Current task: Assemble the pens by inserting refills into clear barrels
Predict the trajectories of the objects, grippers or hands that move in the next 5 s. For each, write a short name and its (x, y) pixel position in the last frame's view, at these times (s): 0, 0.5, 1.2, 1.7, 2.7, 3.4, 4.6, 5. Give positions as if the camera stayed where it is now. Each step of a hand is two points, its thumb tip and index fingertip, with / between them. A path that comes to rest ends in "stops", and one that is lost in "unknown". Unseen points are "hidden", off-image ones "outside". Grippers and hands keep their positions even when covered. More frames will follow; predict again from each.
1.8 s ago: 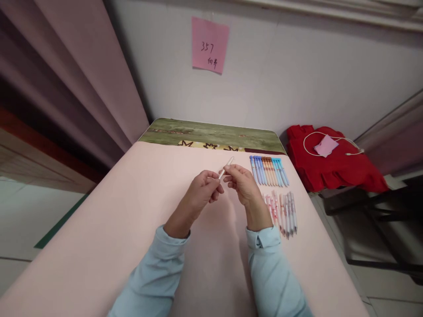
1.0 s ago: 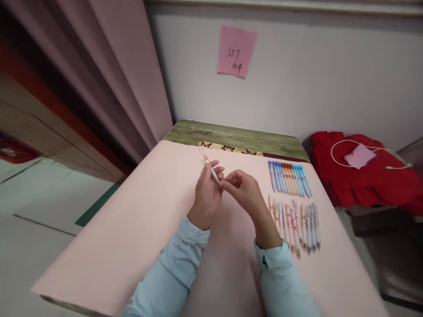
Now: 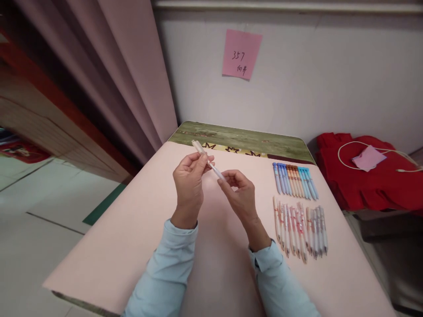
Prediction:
clear pen barrel with orange print: (208, 160) (215, 163) (213, 163) (215, 164) (215, 163) (214, 163) (228, 179) (275, 215)
left hand: (207, 154)/(206, 155) (211, 156)/(209, 158) (213, 156)/(211, 158) (215, 157)/(213, 159) (217, 160)/(216, 162) (219, 162)/(213, 165) (236, 185)/(229, 180) (272, 211)/(266, 206)
right hand: (221, 180)/(222, 177) (230, 175)/(230, 174) (232, 172)/(226, 181) (233, 170)/(229, 182) (225, 175)/(226, 179) (224, 176)/(221, 181) (213, 204)/(215, 197) (313, 245)/(304, 246)

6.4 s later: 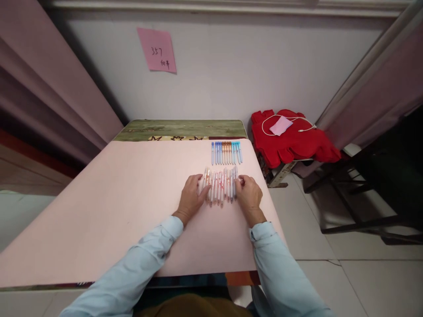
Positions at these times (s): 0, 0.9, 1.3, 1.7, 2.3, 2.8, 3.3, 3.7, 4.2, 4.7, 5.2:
left hand: (209, 187)/(204, 176) (219, 212)/(213, 172) (143, 213)/(133, 192) (107, 234)/(100, 220) (103, 237)/(98, 227) (105, 236)/(99, 228) (107, 235)/(100, 228) (108, 234)/(101, 226) (106, 235)/(101, 228) (105, 235)/(100, 229) (150, 225)/(137, 206)

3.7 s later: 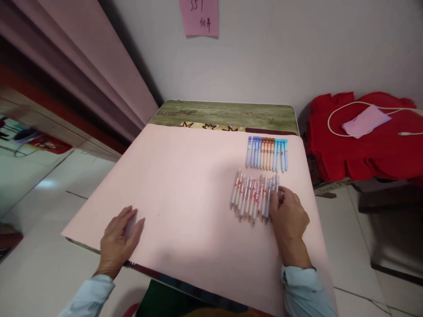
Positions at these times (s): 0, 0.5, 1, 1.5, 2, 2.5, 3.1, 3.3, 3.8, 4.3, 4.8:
left hand: (143, 221)/(138, 212) (141, 222)/(138, 213) (141, 222)/(137, 214) (178, 226)/(167, 202) (256, 229)/(249, 182) (257, 219)/(251, 180) (242, 214)/(242, 181) (241, 213)/(241, 179) (241, 208)/(241, 179) (254, 216)/(246, 185) (247, 208)/(239, 178)

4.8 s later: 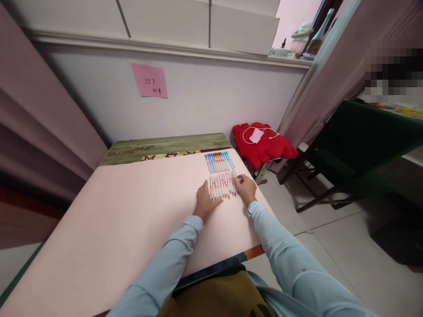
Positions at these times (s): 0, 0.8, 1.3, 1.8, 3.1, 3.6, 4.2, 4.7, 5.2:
clear pen barrel with orange print: (211, 186) (211, 186) (211, 186) (211, 186) (211, 186) (173, 202) (140, 223) (139, 220) (141, 217)
frosted pen grip section: hidden hidden hidden hidden hidden hidden (157, 233) (155, 229) (159, 223)
left hand: (222, 201)/(210, 182) (219, 203)/(215, 195) (173, 181)/(173, 176) (169, 178)/(160, 154) (169, 233)/(172, 230) (157, 217)/(167, 215) (143, 221)/(151, 216) (146, 218)/(150, 218) (147, 215)/(151, 213)
right hand: (236, 179)/(238, 179) (237, 180)/(237, 180) (234, 173)/(234, 176) (186, 174)/(188, 153) (210, 198)/(216, 196) (179, 212)/(183, 216) (153, 228)/(155, 238) (148, 232)/(156, 237) (158, 222)/(161, 228)

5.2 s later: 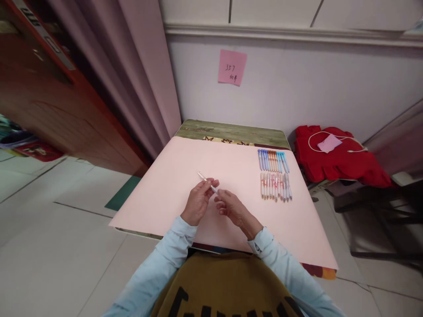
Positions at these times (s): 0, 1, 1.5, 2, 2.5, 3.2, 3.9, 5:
clear pen barrel with orange print: (206, 180) (208, 184) (195, 185) (175, 185) (173, 184) (175, 189) (177, 194) (177, 194)
white pen refill: hidden hidden (210, 192) (182, 198) (173, 199) (189, 183) (188, 189) (189, 186)
frosted pen grip section: (215, 191) (220, 197) (223, 199) (202, 195) (195, 194) (187, 193) stops
left hand: (211, 181)/(212, 181) (213, 184)/(214, 183) (200, 183)/(201, 182) (179, 183)/(178, 183) (179, 184)/(176, 184) (173, 193)/(172, 194) (154, 189)/(154, 187) (178, 175)/(178, 177)
right hand: (218, 190)/(216, 196) (219, 190)/(216, 200) (218, 195)/(222, 201) (200, 194)/(202, 197) (184, 196)/(185, 192) (193, 188)/(197, 189) (200, 188)/(199, 187) (224, 185)/(222, 186)

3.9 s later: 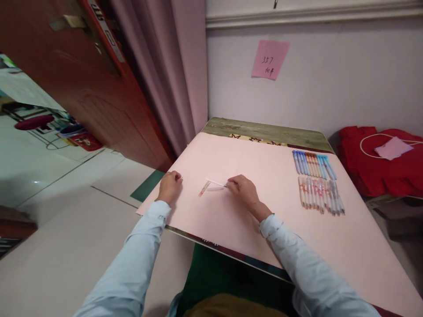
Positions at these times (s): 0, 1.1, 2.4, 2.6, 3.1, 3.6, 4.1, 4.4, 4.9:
clear pen barrel with orange print: (204, 188) (204, 188) (199, 181) (212, 154) (234, 161) (235, 161) (237, 160) (221, 158) (216, 157)
left hand: (180, 179)/(181, 178) (208, 167)/(207, 169) (200, 184)/(198, 186) (217, 158)/(215, 159) (238, 161)/(238, 160) (244, 161)/(243, 161) (245, 161)/(243, 162) (222, 161)/(222, 163) (216, 160)/(216, 162)
right hand: (229, 183)/(228, 183) (257, 184)/(253, 185) (248, 188)/(247, 192) (250, 168)/(249, 171) (254, 162)/(251, 162) (257, 161)/(254, 163) (259, 161)/(257, 163) (249, 165)/(247, 166) (225, 157)/(223, 159)

